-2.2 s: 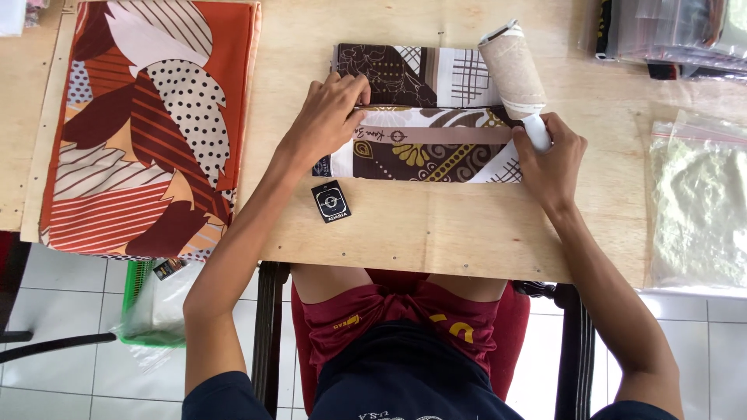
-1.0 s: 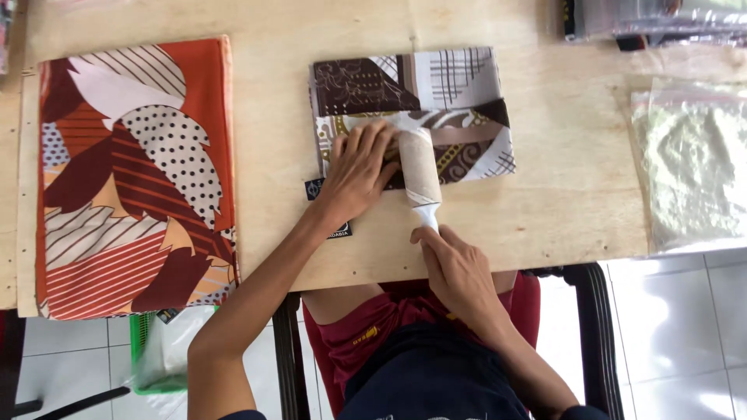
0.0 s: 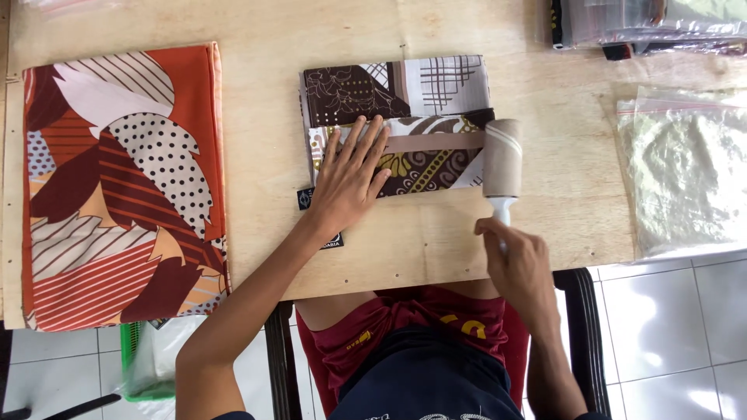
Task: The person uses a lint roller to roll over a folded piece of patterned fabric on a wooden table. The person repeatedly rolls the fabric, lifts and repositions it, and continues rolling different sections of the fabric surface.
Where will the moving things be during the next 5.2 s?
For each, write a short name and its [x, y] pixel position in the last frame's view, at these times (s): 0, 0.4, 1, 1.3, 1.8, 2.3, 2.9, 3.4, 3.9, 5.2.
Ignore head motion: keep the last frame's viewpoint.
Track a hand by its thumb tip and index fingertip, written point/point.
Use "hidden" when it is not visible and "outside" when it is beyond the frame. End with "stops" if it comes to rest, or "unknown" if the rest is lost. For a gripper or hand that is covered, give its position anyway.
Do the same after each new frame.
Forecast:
lint roller with white handle: [502, 168] [484, 174] [497, 177] [440, 188] [431, 184] [426, 185] [440, 183] [386, 185] [472, 169] [417, 192]
left hand: [391, 171]/[390, 129] [392, 169]/[391, 128] [392, 171]/[391, 129] [393, 170]/[391, 129] [392, 170]/[391, 129] [392, 170]/[390, 130] [389, 171]/[388, 130] [340, 125]/[346, 102] [353, 131]/[356, 120] [340, 126]/[352, 120]
right hand: [487, 239]/[471, 236] [479, 243]/[462, 241] [485, 246]/[466, 246] [454, 254]/[436, 253] [444, 251]/[425, 251] [439, 252]/[422, 252] [450, 248]/[432, 249] [394, 258]/[377, 256] [464, 234]/[446, 234] [416, 260]/[400, 259]

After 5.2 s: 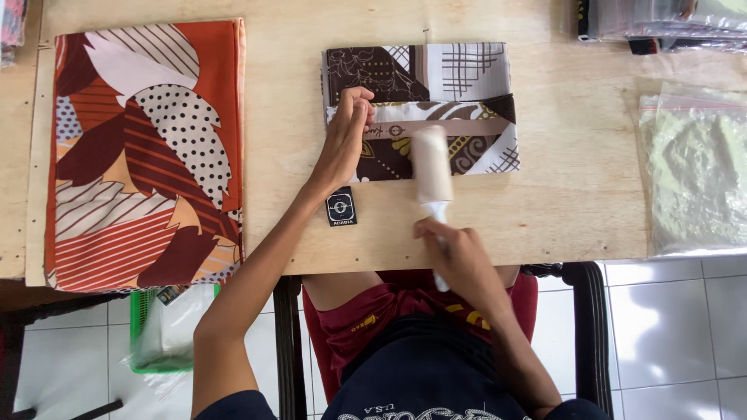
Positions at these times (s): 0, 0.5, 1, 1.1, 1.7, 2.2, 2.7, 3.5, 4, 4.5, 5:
lint roller with white handle: [433, 174] [382, 178] [504, 160] [447, 163] [379, 172] [486, 166] [483, 147] [557, 149] [605, 154] [613, 145] [678, 65]
brown and white patterned fabric with tag: [420, 112] [420, 112] [420, 112] [420, 112] [420, 112] [420, 112] [420, 112] [420, 112] [420, 112] [412, 114] [547, 118]
left hand: [361, 103]/[372, 100] [362, 103]/[372, 100] [369, 109]/[375, 101] [368, 109]/[376, 102] [355, 95]/[369, 95] [362, 100]/[372, 97] [367, 102]/[373, 99] [390, 127]/[379, 103] [486, 198]/[524, 159] [493, 171]/[514, 151] [521, 132]/[551, 147]
right hand: [428, 242]/[412, 240] [388, 241]/[375, 241] [479, 225]/[462, 223] [448, 231]/[428, 227] [395, 237]/[375, 236] [469, 228]/[453, 227] [470, 215]/[453, 210] [538, 202]/[517, 204] [568, 203]/[549, 200] [576, 199]/[555, 199] [564, 142]/[585, 115]

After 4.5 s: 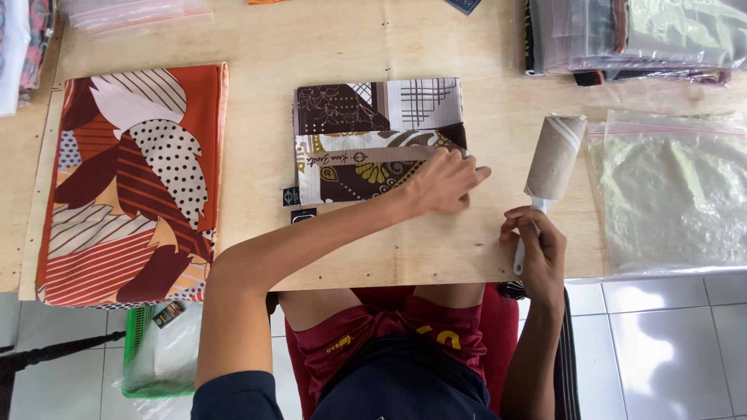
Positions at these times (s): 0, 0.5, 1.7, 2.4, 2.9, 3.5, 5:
lint roller with white handle: [552, 166] [587, 93] [423, 174] [479, 91] [425, 54] [415, 141] [428, 169]
brown and white patterned fabric with tag: [381, 141] [473, 142] [462, 339] [381, 218] [379, 186] stops
left hand: [459, 192]/[478, 173] [425, 153]/[450, 166] outside [295, 159]/[297, 136] [317, 125]/[315, 102] [383, 239]/[391, 200] [428, 138]/[442, 124]
right hand: [524, 217]/[505, 216] [499, 163]/[518, 138] [431, 270]/[425, 258] [440, 157]/[447, 173] [416, 102]/[426, 109] [449, 151]/[455, 139] [462, 180]/[460, 169]

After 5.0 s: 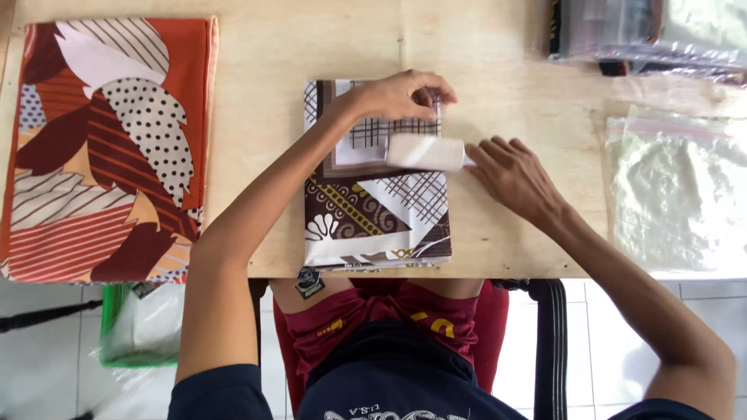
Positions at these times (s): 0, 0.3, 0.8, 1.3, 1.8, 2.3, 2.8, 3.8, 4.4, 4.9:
lint roller with white handle: [433, 153] [428, 239] [428, 153] [413, 227] [415, 296] [430, 266] [418, 138] [340, 123] [329, 220] [327, 257]
left hand: [437, 119]/[453, 105] [434, 129]/[455, 108] [433, 125]/[454, 103] [431, 127]/[451, 106] [430, 128]/[453, 105] [434, 126]/[455, 103] [383, 250]/[398, 225] [280, 108]/[295, 108] [351, 130]/[360, 105] [353, 128]/[360, 101]
right hand: [469, 167]/[468, 156] [469, 254]/[460, 234] [461, 172]/[463, 161] [453, 224]/[450, 211] [461, 287]/[453, 272] [467, 276]/[465, 257] [452, 163]/[461, 154] [369, 129]/[375, 119] [368, 228]/[371, 211] [367, 251]/[364, 236]

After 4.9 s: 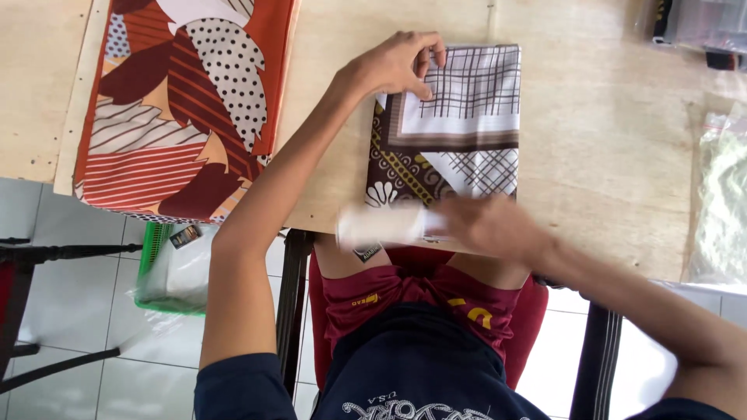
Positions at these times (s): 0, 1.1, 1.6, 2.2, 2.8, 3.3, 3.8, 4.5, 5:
lint roller with white handle: [390, 224] [392, 258] [441, 184] [437, 188] [429, 211] [457, 135] [440, 184] [431, 201] [425, 235]
left hand: [426, 99]/[438, 71] [421, 98]/[436, 71] [450, 105]/[469, 84] stops
right hand: [433, 222]/[430, 208] [442, 256]/[440, 240] [481, 201]/[480, 188] [475, 213]/[477, 199] [469, 228]/[470, 213] [488, 161]/[495, 149] [482, 191]/[482, 175] [475, 192]/[465, 177] [462, 246]/[467, 230]

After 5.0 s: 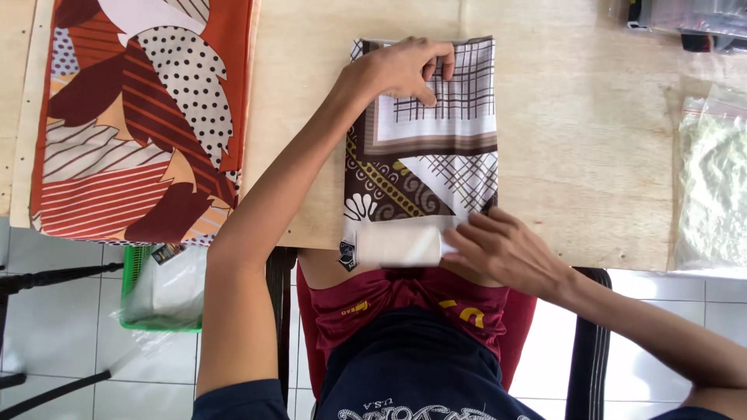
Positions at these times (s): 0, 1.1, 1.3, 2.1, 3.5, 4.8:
lint roller with white handle: [407, 244] [483, 57] [484, 45] [371, 96] [365, 258] [350, 169]
left hand: [426, 107]/[443, 82] [484, 277]/[522, 235] [484, 275]/[523, 234] [426, 232]/[447, 192] [384, 105]/[391, 75] [375, 108]/[391, 72]
right hand: [446, 253]/[450, 236] [519, 73]/[524, 66] [519, 65]/[524, 58] [413, 100]/[415, 89] [410, 248]/[414, 237] [394, 189]/[398, 168]

